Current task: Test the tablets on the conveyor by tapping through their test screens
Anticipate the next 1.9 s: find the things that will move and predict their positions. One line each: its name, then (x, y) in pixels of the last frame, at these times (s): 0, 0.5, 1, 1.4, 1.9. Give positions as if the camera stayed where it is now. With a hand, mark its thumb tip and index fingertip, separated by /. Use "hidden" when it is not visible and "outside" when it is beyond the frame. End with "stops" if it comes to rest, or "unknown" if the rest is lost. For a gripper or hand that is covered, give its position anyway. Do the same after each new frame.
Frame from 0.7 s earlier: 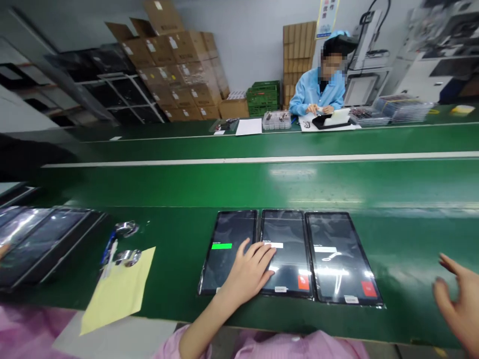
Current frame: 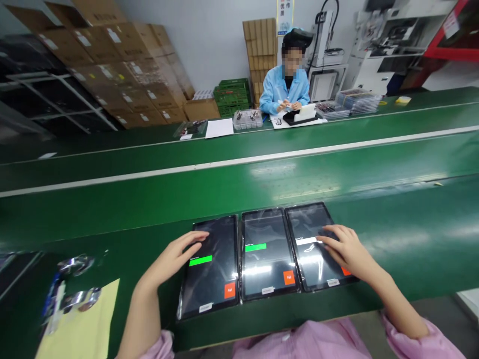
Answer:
left hand: (202, 243)/(209, 236) (222, 220)/(226, 215) (223, 247)/(229, 226) (227, 249)/(232, 223) (221, 242)/(223, 221)
right hand: (330, 243)/(317, 239) (310, 228)/(304, 222) (271, 231)/(273, 218) (283, 226)/(281, 214) (314, 213)/(310, 206)

